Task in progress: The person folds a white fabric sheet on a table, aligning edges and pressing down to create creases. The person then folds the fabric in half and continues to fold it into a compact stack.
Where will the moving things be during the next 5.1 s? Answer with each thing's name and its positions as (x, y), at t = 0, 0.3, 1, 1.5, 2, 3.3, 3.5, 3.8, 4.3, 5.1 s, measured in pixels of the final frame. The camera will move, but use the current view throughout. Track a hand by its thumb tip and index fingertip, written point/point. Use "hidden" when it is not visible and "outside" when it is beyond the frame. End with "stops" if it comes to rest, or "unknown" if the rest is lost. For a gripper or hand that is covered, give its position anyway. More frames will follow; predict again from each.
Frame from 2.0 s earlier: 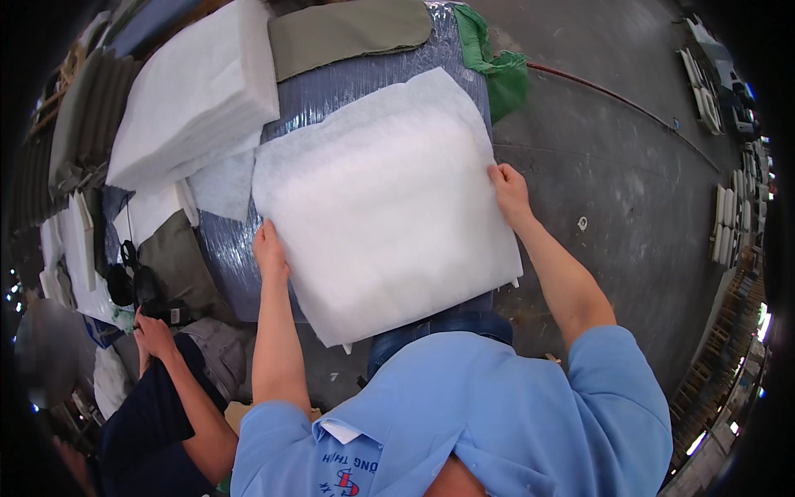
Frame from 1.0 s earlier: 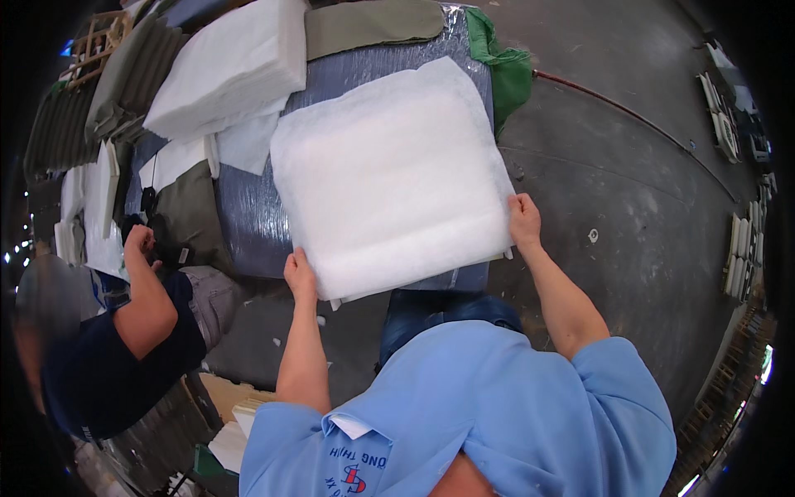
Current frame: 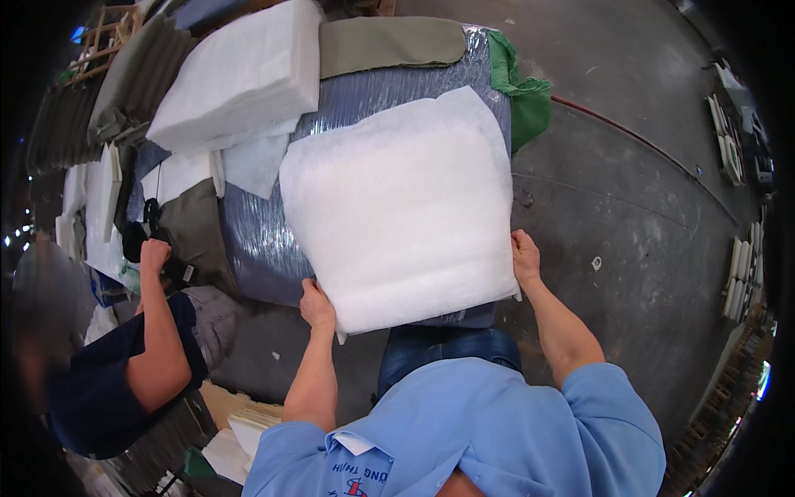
left hand: (316, 279)/(314, 282) (316, 282)/(317, 290) (314, 277)/(332, 282) (292, 262)/(292, 260) (297, 239)/(307, 245) (308, 243)/(320, 255) (306, 237)/(324, 240) (296, 240)/(305, 246) (300, 216)/(303, 218) (305, 231)/(301, 234)
right hand: (508, 235)/(510, 237) (510, 236)/(512, 239) (503, 237)/(494, 249) (521, 216)/(529, 206) (507, 188)/(501, 196) (488, 204)/(490, 216) (484, 199)/(484, 214) (497, 187)/(507, 189) (504, 161)/(503, 169) (514, 176)/(518, 175)

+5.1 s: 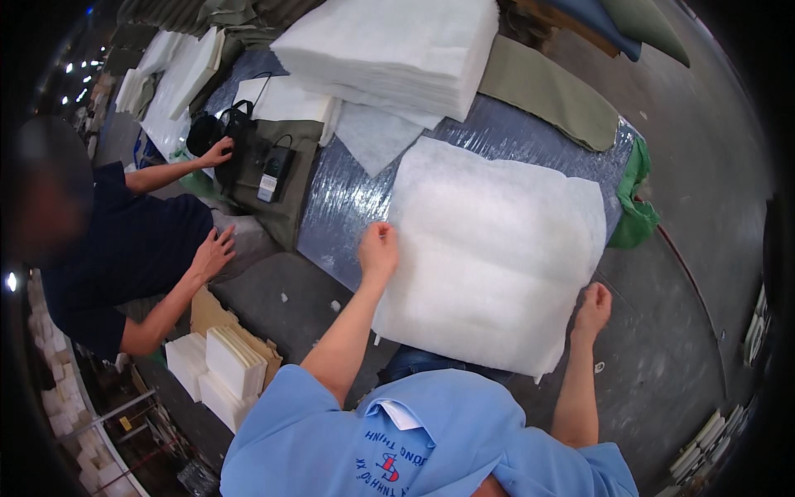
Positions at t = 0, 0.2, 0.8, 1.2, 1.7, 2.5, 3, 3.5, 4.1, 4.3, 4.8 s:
left hand: (392, 227)/(385, 225) (413, 223)/(399, 222) (395, 199)/(404, 216) (399, 179)/(398, 189) (391, 178)/(391, 184) (413, 182)/(404, 200) (404, 172)/(390, 190) (400, 197)/(402, 217) (369, 237)/(371, 246) (385, 264)/(384, 269) (383, 288)/(385, 285)
right hand: (588, 279)/(591, 278) (567, 273)/(567, 274) (586, 257)/(565, 267) (589, 235)/(579, 240) (591, 237)/(585, 245) (579, 232)/(571, 250) (607, 238)/(591, 250) (597, 262)/(578, 267) (593, 301)/(578, 302) (570, 312)/(554, 313) (561, 340)/(552, 340)

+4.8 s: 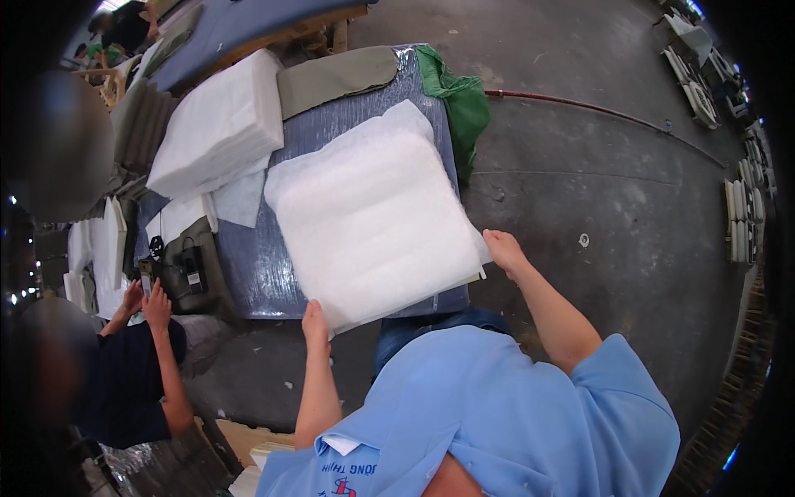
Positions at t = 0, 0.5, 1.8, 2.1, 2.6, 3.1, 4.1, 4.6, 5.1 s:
white batting-wrapped cushion pad: (370, 221) (370, 219) (368, 217) (367, 221) (370, 221) (362, 215) (357, 207) (371, 222) (372, 172)
left hand: (308, 297)/(315, 297) (317, 298)/(315, 302) (303, 305)/(321, 311) (310, 305)/(320, 320) (305, 286)/(299, 286) (354, 200)/(345, 175) (301, 207)/(292, 194) (288, 195)/(277, 212) (219, 151)/(221, 150)
right hand: (481, 228)/(479, 238) (460, 240)/(458, 246) (457, 241)/(459, 241) (460, 237)/(463, 245) (477, 212)/(486, 213) (371, 199)/(365, 170) (404, 152)/(405, 136) (424, 154)/(441, 154) (485, 189)/(483, 165)

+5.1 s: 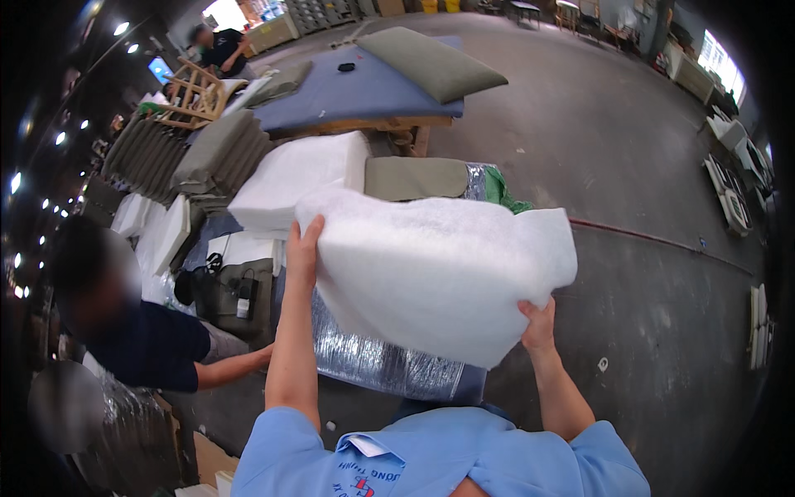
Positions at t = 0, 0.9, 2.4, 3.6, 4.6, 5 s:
white batting-wrapped cushion pad: (432, 273) (358, 344) (382, 334) (367, 338) (377, 347) (374, 353)
left hand: (318, 217)/(315, 215) (365, 332)/(371, 316) (376, 319)/(336, 283) (324, 276)/(287, 258) (353, 308)/(303, 285) (386, 380)/(327, 356)
right hand: (515, 304)/(518, 284) (442, 433)/(429, 405) (371, 299)/(371, 297) (330, 265)/(344, 274) (356, 299)/(368, 309) (365, 307)/(376, 326)

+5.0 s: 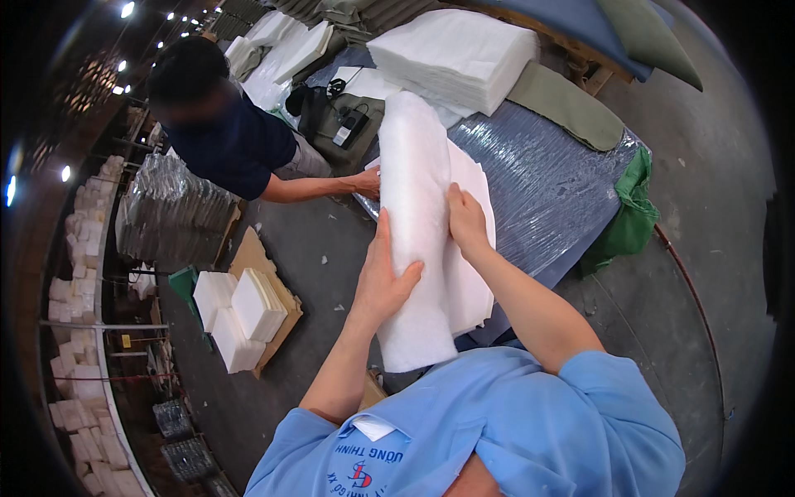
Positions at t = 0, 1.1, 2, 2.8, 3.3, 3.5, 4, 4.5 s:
left hand: (417, 266)/(381, 212) (421, 293)/(393, 243) (415, 241)/(383, 188) (404, 245)/(407, 214) (402, 251)/(402, 215) (401, 254)/(398, 216) (406, 254)/(404, 210) (421, 246)/(413, 200)
right hand: (448, 189)/(448, 213) (435, 255)/(442, 271) (426, 219)/(436, 232) (428, 215)/(435, 227) (482, 232)/(483, 239) (418, 202)/(422, 211) (450, 210)/(455, 213) (434, 165)/(444, 181)

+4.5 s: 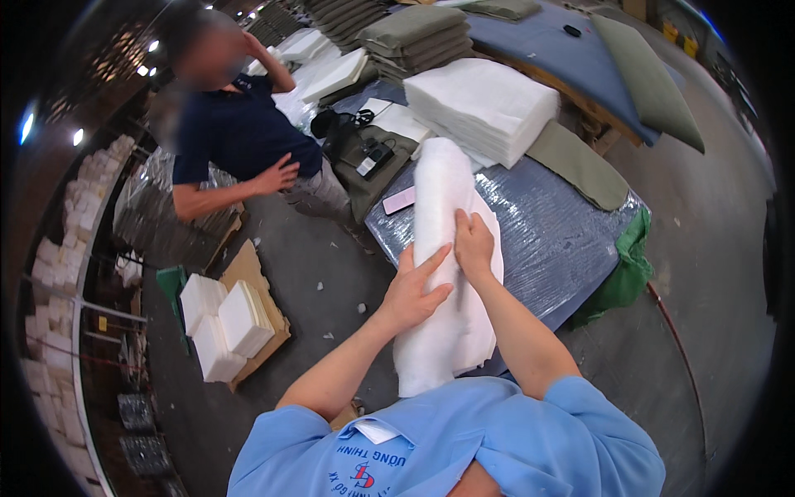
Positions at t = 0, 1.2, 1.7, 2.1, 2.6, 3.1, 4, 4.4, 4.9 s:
white batting-wrapped cushion pad: (445, 271) (447, 267) (449, 270) (452, 266) (451, 268) (489, 231) (490, 210) (487, 217) (493, 202)
left hand: (442, 283)/(439, 239) (442, 212)/(414, 173) (447, 193)/(417, 159) (448, 195)/(420, 160) (450, 192)/(434, 156) (488, 181)/(468, 120) (477, 245)/(424, 189) (473, 253)/(441, 198) (478, 227)/(463, 177)
right hand: (458, 209)/(463, 225) (453, 180)/(459, 194) (482, 221)/(482, 232) (472, 179)/(472, 187) (482, 225)/(482, 238) (508, 195)/(506, 182) (501, 210)/(501, 190) (498, 206)/(501, 224) (472, 221)/(488, 196)

